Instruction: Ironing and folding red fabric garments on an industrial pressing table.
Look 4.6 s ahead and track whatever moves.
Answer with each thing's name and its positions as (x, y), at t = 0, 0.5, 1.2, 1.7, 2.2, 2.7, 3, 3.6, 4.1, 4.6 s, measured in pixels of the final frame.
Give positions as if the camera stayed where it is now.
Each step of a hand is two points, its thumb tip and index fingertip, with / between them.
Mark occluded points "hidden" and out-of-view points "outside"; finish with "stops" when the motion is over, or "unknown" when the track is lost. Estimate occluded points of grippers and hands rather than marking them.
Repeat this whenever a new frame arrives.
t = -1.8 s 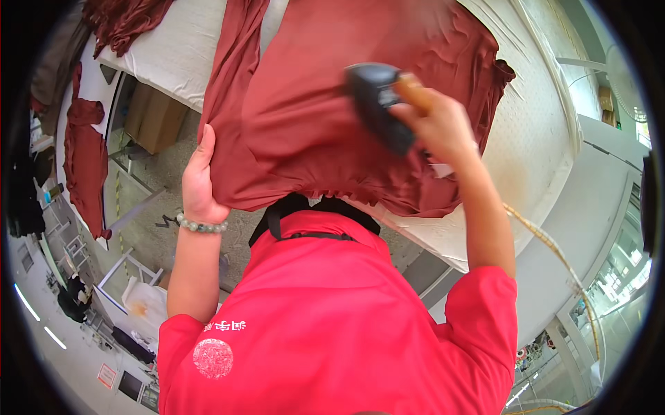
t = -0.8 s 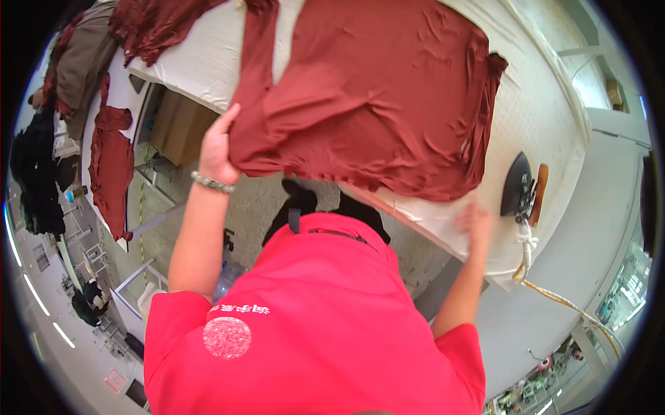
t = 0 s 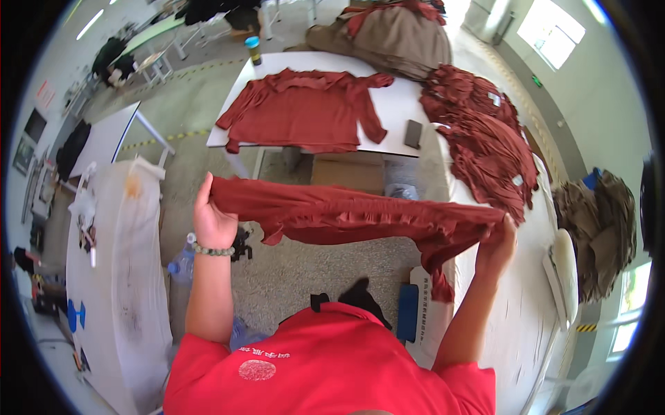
red ruffle-neck blouse: (348, 218) (310, 125) (296, 84) (340, 106) stops
red ruffle-neck blouse: (488, 161) (488, 161) (488, 161) (488, 161) (488, 161) (488, 161) (488, 161) (488, 161) (488, 161) (531, 177)
left hand: (206, 174)/(221, 172) (181, 131)/(188, 130) (231, 64)/(232, 70) (275, 101)/(275, 89) (289, 76)/(289, 80) (306, 33)/(310, 34) (351, 94)/(359, 104) (507, 293)/(517, 299) (519, 240)/(527, 238) (542, 189)/(537, 191)
right hand: (508, 218)/(499, 215) (435, 119)/(428, 119) (374, 56)/(374, 61) (336, 109)/(348, 97) (341, 119)/(349, 116) (334, 264)/(337, 271) (324, 318)/(323, 320) (441, 339)/(443, 340) (469, 285)/(468, 288) (454, 318)/(455, 319)

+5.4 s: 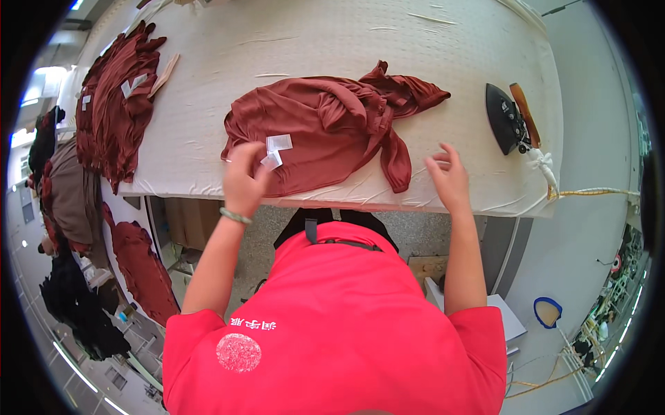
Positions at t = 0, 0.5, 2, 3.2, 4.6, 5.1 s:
red ruffle-neck blouse: (322, 127) (323, 127) (250, 26) (224, 65) (247, 123) (266, 139)
left hand: (273, 164)/(259, 142) (332, 114)/(327, 108) unknown
right hand: (427, 160)/(441, 144) (423, 132)/(428, 121) (618, 164)/(619, 137) (518, 173)/(519, 161) (475, 151)/(481, 147) (533, 159)/(528, 156)

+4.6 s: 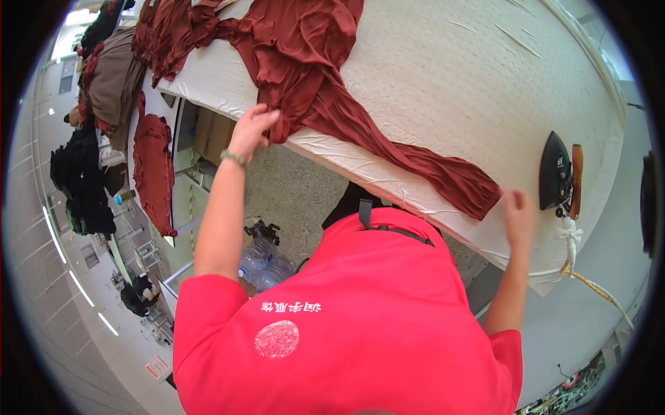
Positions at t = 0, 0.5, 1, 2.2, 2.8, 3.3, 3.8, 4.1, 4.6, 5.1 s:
red ruffle-neck blouse: (303, 64) (308, 78) (487, 29) (326, 38) (326, 37) (321, 56) (326, 48) (329, 41) (337, 22) (326, 22)
left hand: (278, 114)/(274, 112) (219, 101)/(229, 96) outside (263, 76)/(269, 72) (249, 42)/(257, 40) (252, 88)/(256, 90) (248, 91)/(249, 86) (256, 92)/(250, 76) (358, 87)/(362, 79) (362, 83)/(362, 80)
right hand: (507, 192)/(515, 192) (556, 233)/(554, 227) (591, 139)/(593, 140) (512, 203)/(510, 214) (529, 178)/(526, 173) (507, 207)/(508, 198) (500, 207)/(502, 200) (505, 217)/(509, 212) (507, 197)/(512, 200) (514, 190)/(519, 194)

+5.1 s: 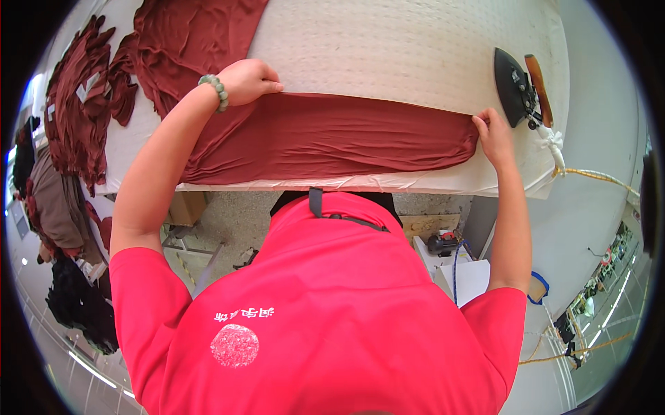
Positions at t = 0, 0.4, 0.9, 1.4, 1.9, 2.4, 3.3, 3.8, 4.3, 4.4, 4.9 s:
black steam iron with wooden handle: (519, 88) (519, 88) (519, 88) (519, 88) (519, 88) (513, 85) (443, 86) (442, 91) (366, 82) (346, 79) (388, 26)
red ruffle-neck blouse: (203, 57) (196, 54) (210, 65) (281, 107) (285, 127) (296, 155) (296, 155) (269, 133) (257, 134) (256, 136) (222, 106)
left hand: (275, 91)/(273, 88) (273, 89)/(267, 87) (274, 83)/(268, 82) (359, 140)/(355, 130) (441, 136)/(441, 124) (468, 139)/(476, 117) (464, 146)/(472, 133) (261, 89)/(253, 84) (272, 68)/(266, 64) (274, 64)/(272, 58) (172, 147)/(164, 142)
right hand: (475, 118)/(481, 119) (476, 118)/(481, 119) (474, 113)/(481, 115) (471, 110)/(474, 109) (470, 108)/(473, 108) (528, 81)/(535, 72) (466, 86)/(447, 62) (464, 92)/(453, 70) (377, 77)/(374, 56) (354, 73)/(354, 54) (378, 8)/(397, 1)

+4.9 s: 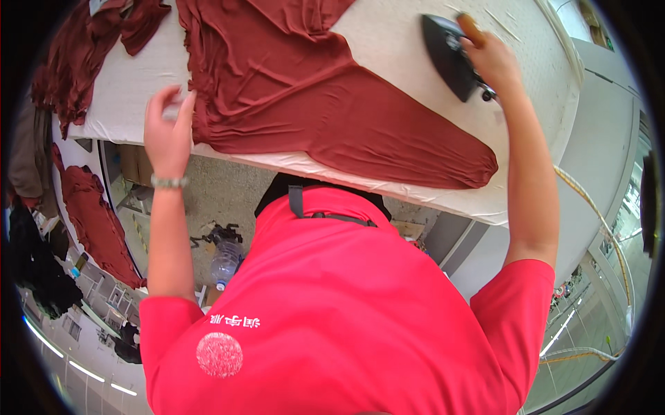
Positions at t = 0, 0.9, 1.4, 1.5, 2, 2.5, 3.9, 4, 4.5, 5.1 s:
black steam iron with wooden handle: (453, 55) (495, 77) (495, 77) (495, 77) (495, 77) (492, 75) (453, 155) (477, 167) (468, 113) (530, 128)
red ruffle-neck blouse: (275, 67) (537, 24) (320, 52) (318, 54) (322, 74) (326, 84) (306, 94) (303, 96) (292, 84) (309, 89)
right hand: (461, 40)/(474, 40) (576, 126)/(564, 116) (506, 161)/(507, 160) (506, 157)/(505, 154) (505, 164)/(512, 163) (502, 78)/(514, 78) (460, 158)/(470, 158) (479, 166)/(488, 166) (481, 112)/(486, 104) (485, 184)/(488, 174)

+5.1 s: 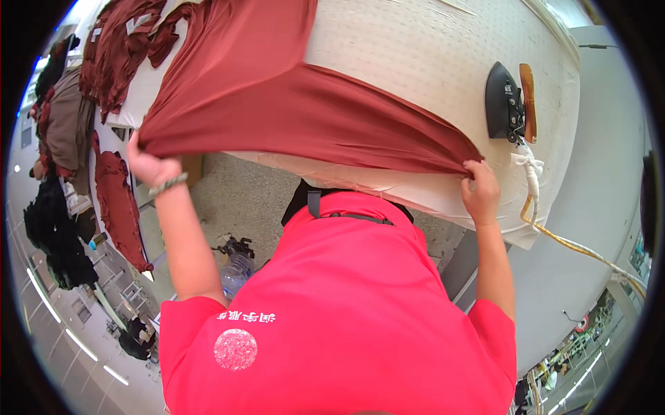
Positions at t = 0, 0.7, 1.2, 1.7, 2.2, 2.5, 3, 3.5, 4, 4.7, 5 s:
black steam iron with wooden handle: (508, 103) (508, 103) (505, 98) (431, 73) (373, 114) (473, 80) (476, 79) (476, 79) (476, 79) (476, 79) (471, 74)
red ruffle-neck blouse: (249, 83) (303, 85) (305, 80) (302, 73) (292, 73) (301, 83) (305, 77) (304, 74) (314, 99) (304, 77) (307, 78)
left hand: (132, 138)/(139, 122) outside/(307, 1) (335, 16)/(322, 17) (342, 15)/(335, 14) (342, 2)/(339, 3) (338, 16)/(340, 5) (338, 16)/(341, 11) outside/(338, 2) (351, 61)/(356, 54) (370, 138)/(363, 127) (367, 119)/(365, 130)
right hand: (464, 180)/(465, 166) (505, 207)/(508, 208) (512, 104)/(532, 101) (439, 76)/(453, 63) (389, 118)/(397, 101) (485, 72)/(504, 66) (349, 139)/(346, 126) (474, 182)/(486, 184) (512, 205)/(511, 203) (507, 147)/(520, 130) (480, 66)/(496, 66)

